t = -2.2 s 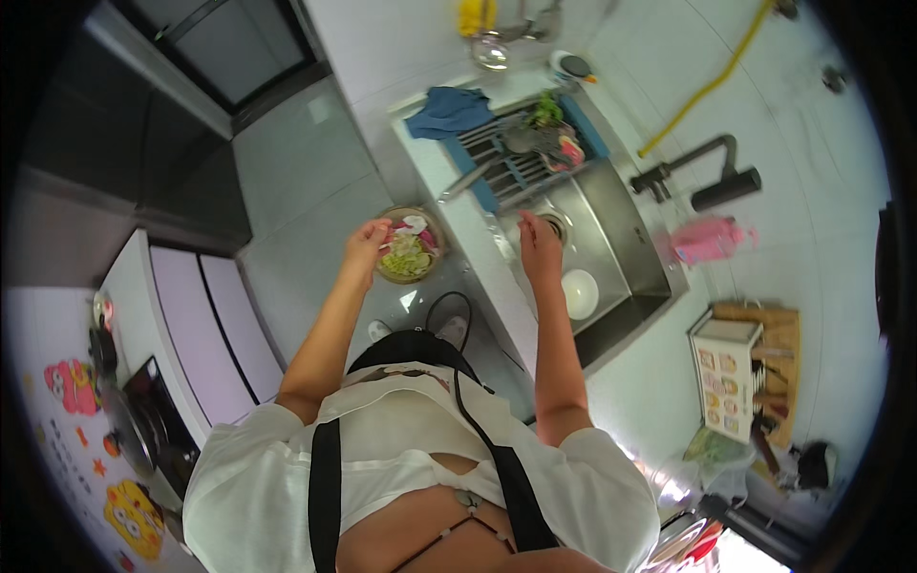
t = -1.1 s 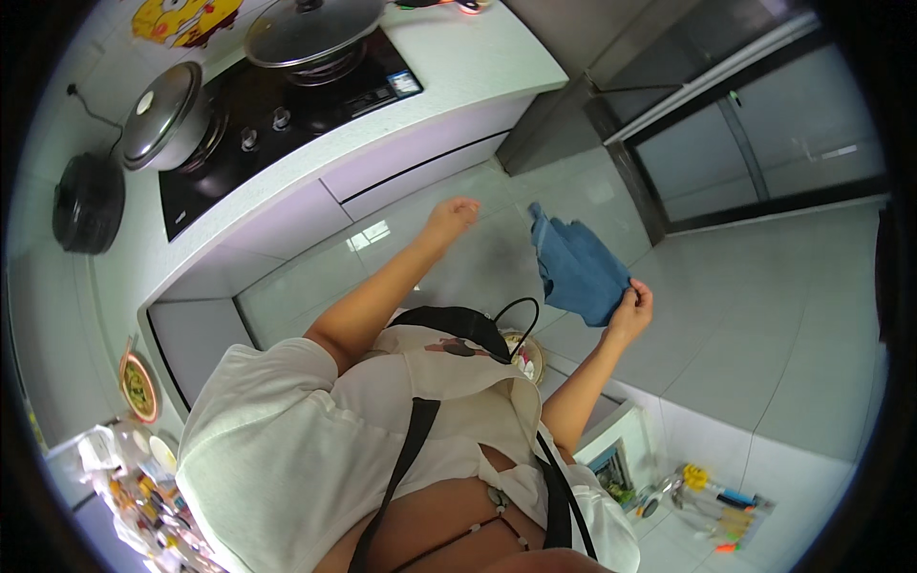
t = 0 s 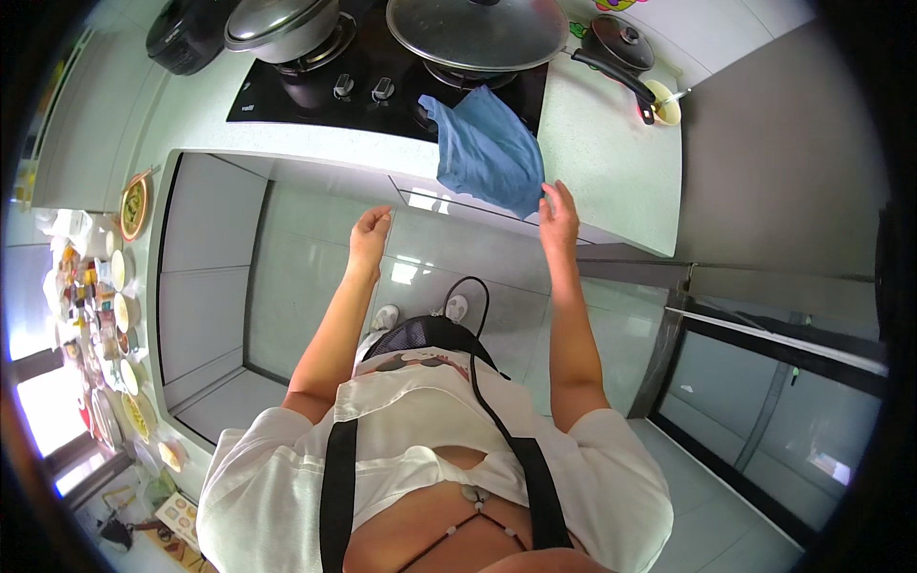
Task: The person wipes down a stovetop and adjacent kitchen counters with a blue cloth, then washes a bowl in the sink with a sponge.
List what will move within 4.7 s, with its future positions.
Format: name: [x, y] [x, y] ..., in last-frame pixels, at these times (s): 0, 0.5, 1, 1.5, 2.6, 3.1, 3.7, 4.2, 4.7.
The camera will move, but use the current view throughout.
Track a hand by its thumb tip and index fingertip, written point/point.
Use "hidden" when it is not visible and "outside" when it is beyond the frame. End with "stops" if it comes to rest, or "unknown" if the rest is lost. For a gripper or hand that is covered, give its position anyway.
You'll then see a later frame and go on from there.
blue cloth: [487, 150] [480, 141] [424, 133] [523, 153] [609, 179] [564, 115] [531, 123] [540, 141] [554, 123]
left hand: [389, 215]/[390, 208] [418, 194]/[421, 192] [379, 155]/[386, 153] [451, 156]/[455, 154] [493, 194]/[496, 191] [453, 190]/[456, 187] [444, 197]/[448, 192] [460, 193]/[465, 190] [431, 201]/[436, 198]
right hand: [542, 201]/[546, 185] [477, 144]/[490, 123] [404, 140]/[414, 113] [514, 165]/[522, 139] [586, 175]/[593, 158] [529, 88]/[530, 76] [487, 123]/[488, 105] [510, 156]/[507, 137] [516, 102]/[517, 87]

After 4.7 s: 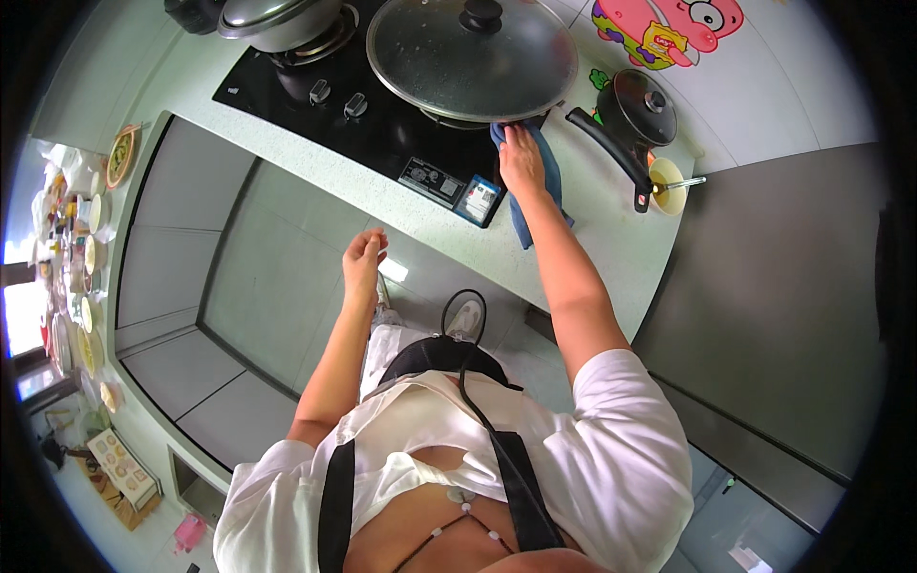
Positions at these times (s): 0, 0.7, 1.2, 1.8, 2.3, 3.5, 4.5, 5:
blue cloth: [533, 179] [532, 187] [517, 174] [512, 174] [425, 158] [361, 145] [281, 106] [246, 97]
left hand: [375, 236]/[383, 233] [426, 194]/[419, 176] [423, 193]/[417, 175] [425, 194]/[413, 174] [361, 197]/[346, 185] [277, 228]/[264, 219] [222, 224]/[215, 217] [223, 225]/[220, 221]
right hand: [502, 144]/[508, 128] [512, 136]/[526, 120] [480, 153]/[483, 131] [489, 178]/[480, 159] [387, 164]/[383, 143] [334, 151]/[331, 126] [253, 106]/[257, 86] [217, 114]/[214, 107]

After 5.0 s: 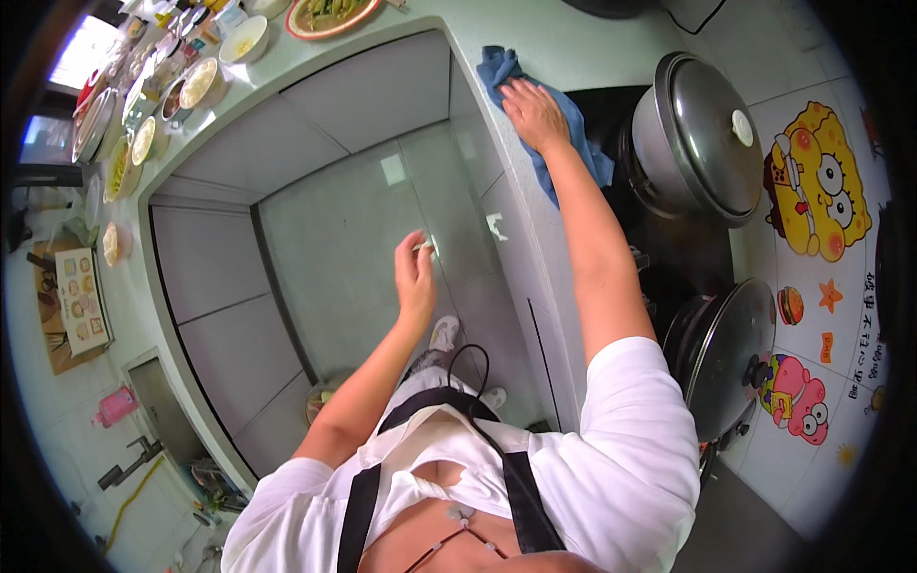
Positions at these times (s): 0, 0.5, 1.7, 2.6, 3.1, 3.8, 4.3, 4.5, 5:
blue cloth: [550, 126] [543, 220] [590, 441] [621, 437] [625, 374] [620, 366] [590, 277] [591, 248] [589, 165]
left hand: [425, 246]/[420, 231] [472, 269]/[472, 261] [557, 385]/[555, 372] [560, 380]/[559, 369] [554, 339]/[553, 328] [563, 291]/[563, 280] [564, 214]/[560, 205] [550, 176]/[547, 171] [532, 106]/[531, 106]
right hand: [506, 103]/[505, 86] [509, 212]/[511, 203] [574, 447]/[568, 441] [619, 447]/[644, 434] [604, 363]/[621, 346] [606, 365]/[613, 344] [579, 266]/[575, 239] [579, 239]/[578, 213] [570, 155]/[579, 129]

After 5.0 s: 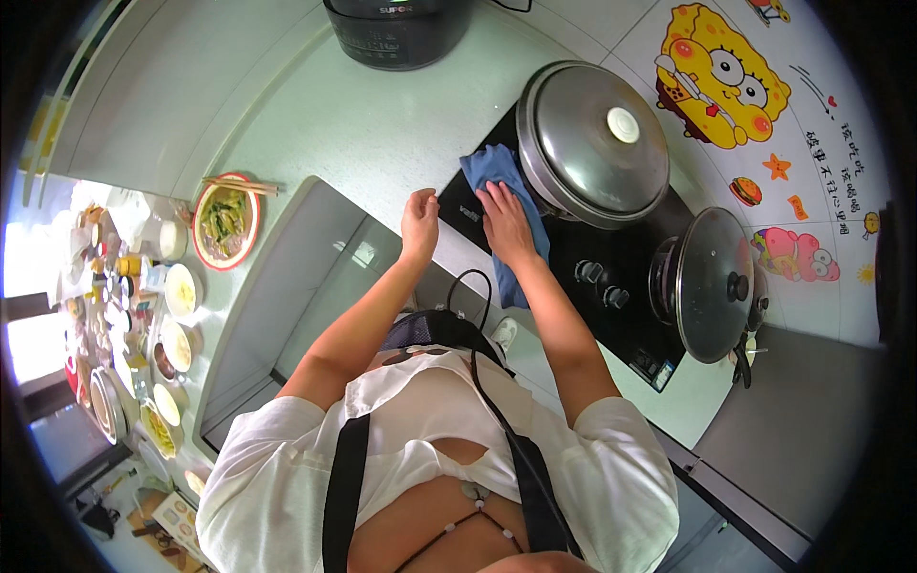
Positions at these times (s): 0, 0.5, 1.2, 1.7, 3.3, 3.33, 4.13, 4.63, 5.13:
blue cloth: [509, 215] [476, 188] [533, 265] [498, 198] [597, 298] [597, 297] [581, 285] [573, 275] [563, 256]
left hand: [434, 198]/[433, 193] [407, 180]/[410, 176] [450, 193]/[451, 189] [432, 190]/[434, 186] [531, 243]/[531, 239] [531, 243]/[530, 238] [532, 242]/[537, 244] stops
right hand: [489, 216]/[482, 190] [456, 187]/[447, 163] [525, 283]/[522, 256] [469, 190]/[473, 167] [596, 289]/[609, 277] [597, 288]/[609, 276] [592, 261]/[600, 258] [579, 249]/[589, 243] [553, 245]/[569, 220]

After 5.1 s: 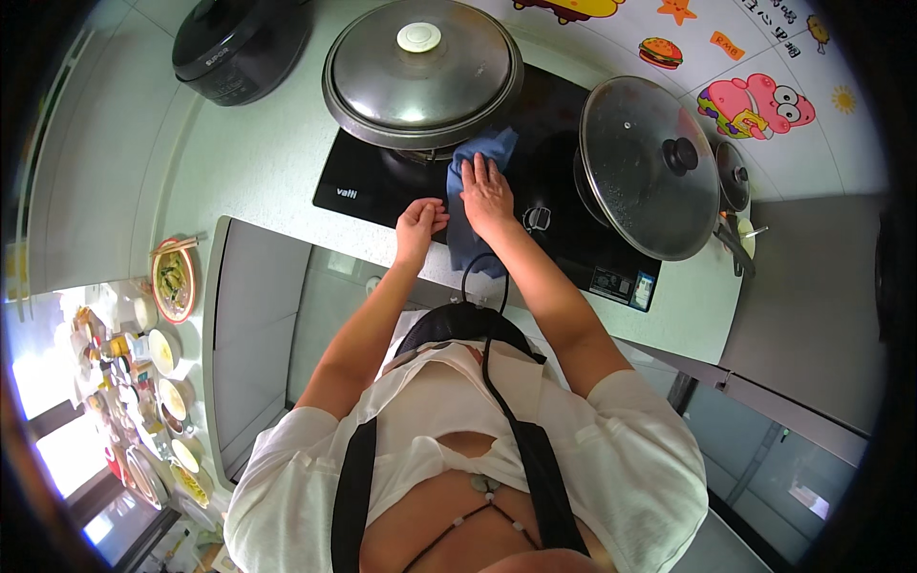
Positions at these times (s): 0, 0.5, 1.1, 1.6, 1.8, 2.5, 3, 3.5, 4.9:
blue cloth: [477, 198] [514, 139] [529, 119] [520, 101] [523, 113] [551, 169] [544, 156] [569, 192] [611, 275]
left hand: [431, 202]/[440, 200] [423, 202]/[433, 201] [445, 200]/[446, 199] [450, 204]/[451, 202] [451, 195]/[454, 192] [476, 187]/[483, 175] [475, 192]/[481, 180] [475, 192]/[480, 181] [481, 213]/[486, 203]
right hand: [462, 191]/[469, 160] [523, 131]/[527, 110] [519, 123]/[529, 100] [514, 109]/[500, 88] [518, 122]/[506, 103] [539, 185]/[546, 176] [549, 162]/[543, 139] [576, 225]/[566, 203] [592, 282]/[624, 275]

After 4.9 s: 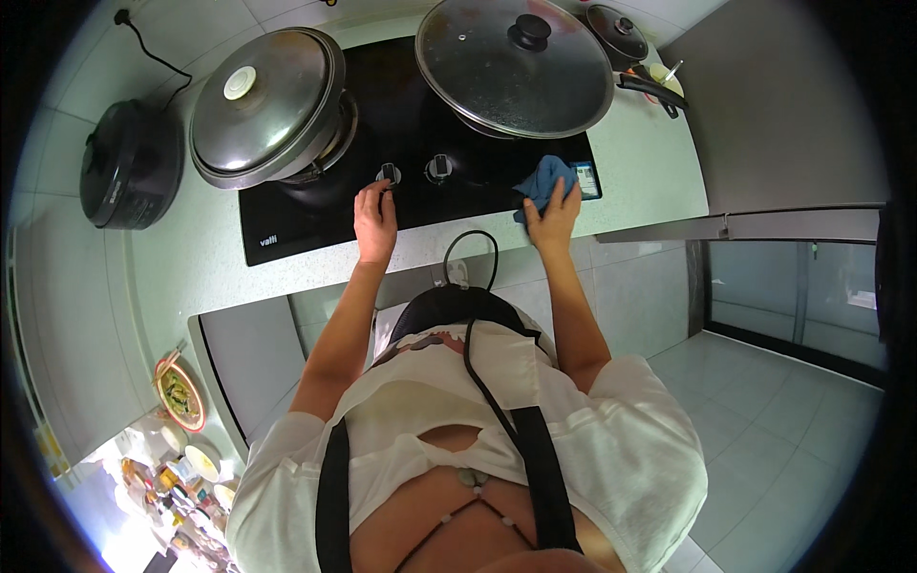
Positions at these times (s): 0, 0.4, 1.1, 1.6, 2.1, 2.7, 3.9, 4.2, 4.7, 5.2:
blue cloth: [547, 183] [545, 156] [485, 183] [417, 110] [421, 139] [422, 184] [390, 216] [458, 204] [415, 158] [415, 162]
left hand: [388, 194]/[387, 183] [383, 192]/[384, 181] [380, 195]/[378, 185] [371, 200]/[367, 188] [364, 204]/[360, 193] [366, 204]/[365, 192] [340, 212]/[337, 204] [369, 205]/[366, 195] [371, 205]/[369, 197] [362, 216]/[359, 206]
right hand: [533, 200]/[559, 176] [549, 163]/[552, 147] [503, 195]/[487, 178] [428, 118]/[417, 102] [420, 158]/[424, 149] [432, 204]/[423, 187] [412, 214]/[392, 217] [487, 206]/[463, 209] [441, 174]/[416, 161] [428, 164]/[422, 162]

